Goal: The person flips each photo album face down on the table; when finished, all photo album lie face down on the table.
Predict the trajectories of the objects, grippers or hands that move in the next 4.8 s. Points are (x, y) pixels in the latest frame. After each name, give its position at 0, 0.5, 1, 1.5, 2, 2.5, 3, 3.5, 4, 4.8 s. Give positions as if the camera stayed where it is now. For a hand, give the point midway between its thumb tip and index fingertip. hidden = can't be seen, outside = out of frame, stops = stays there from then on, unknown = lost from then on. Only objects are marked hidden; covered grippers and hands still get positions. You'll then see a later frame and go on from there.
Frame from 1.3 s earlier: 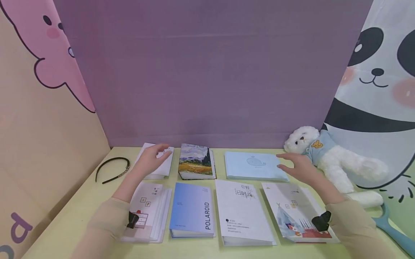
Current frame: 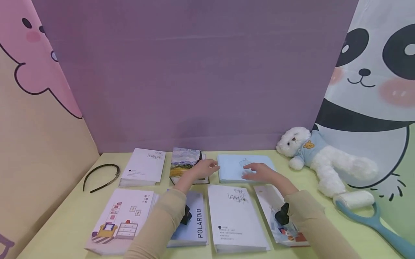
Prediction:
light blue photo album: (246, 168) (246, 168) (247, 169) (248, 168) (247, 167) (243, 165) (241, 162) (240, 157) (243, 147) (247, 157)
left hand: (227, 163) (230, 168) (230, 169) (227, 166) (227, 164) (229, 164) (232, 160) (242, 168) (244, 169) (238, 174)
right hand: (249, 170) (245, 174) (241, 176) (240, 174) (240, 171) (235, 169) (242, 159) (245, 144) (258, 134) (275, 144)

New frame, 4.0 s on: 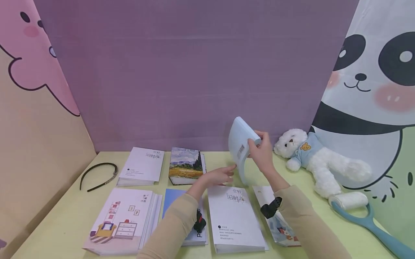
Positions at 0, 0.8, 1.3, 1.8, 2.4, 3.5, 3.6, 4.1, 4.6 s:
light blue photo album: (243, 147) (246, 157) (244, 166) (245, 169) (244, 170) (241, 166) stops
left hand: (242, 169) (237, 175) (234, 177) (235, 177) (233, 176) (230, 172) (229, 171) (222, 162) (211, 156)
right hand: (257, 135) (273, 145) (275, 161) (278, 170) (277, 174) (270, 173) (270, 173) (259, 162) (237, 157)

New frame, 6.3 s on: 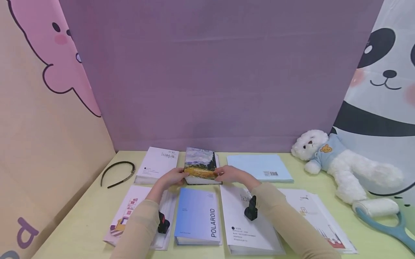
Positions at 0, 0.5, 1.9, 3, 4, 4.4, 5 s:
landscape painting photo album: (201, 165) (201, 163) (195, 157) (205, 160) (202, 165) stops
left hand: (198, 171) (195, 165) (196, 153) (204, 168) (197, 170) stops
right hand: (221, 174) (220, 174) (206, 155) (218, 155) (223, 167) stops

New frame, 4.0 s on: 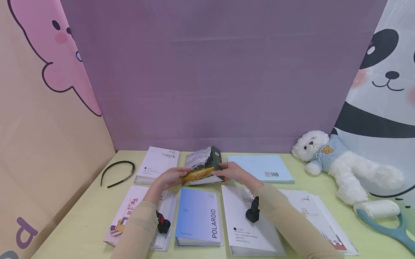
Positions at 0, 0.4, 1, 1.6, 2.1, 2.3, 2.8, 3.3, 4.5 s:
left hand: (197, 170) (197, 169) (198, 168) (196, 167) (182, 160) (174, 159) (156, 156) (146, 161) (152, 172)
right hand: (223, 167) (223, 171) (222, 170) (222, 170) (216, 158) (208, 157) (186, 160) (175, 168) (173, 178)

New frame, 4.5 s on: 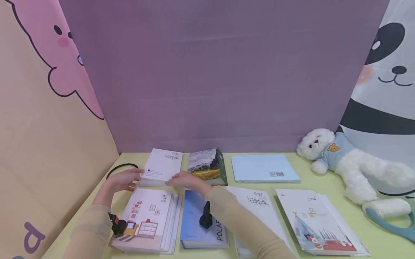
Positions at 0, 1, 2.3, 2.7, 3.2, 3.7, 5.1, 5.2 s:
small white photo album: (162, 167) (162, 167) (160, 162) (162, 160) (167, 159) (174, 158) (166, 165) (166, 165)
left hand: (156, 174) (154, 179) (158, 162) (162, 158) (169, 158) (179, 163) (168, 171) (168, 171)
right hand: (177, 180) (178, 179) (171, 168) (174, 159) (180, 152) (188, 150) (182, 164) (182, 164)

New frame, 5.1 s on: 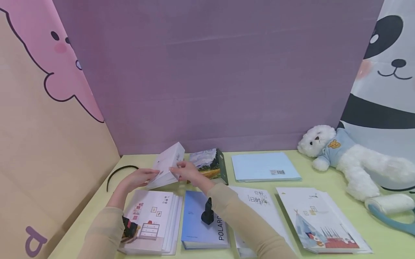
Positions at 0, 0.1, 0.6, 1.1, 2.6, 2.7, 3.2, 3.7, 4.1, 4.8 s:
left hand: (168, 172) (168, 172) (168, 176) (168, 178) (185, 163) (192, 165) (235, 177) (269, 195) (292, 204) (296, 212)
right hand: (182, 165) (182, 165) (180, 173) (181, 173) (211, 172) (219, 172) (254, 178) (280, 194) (301, 201) (315, 223)

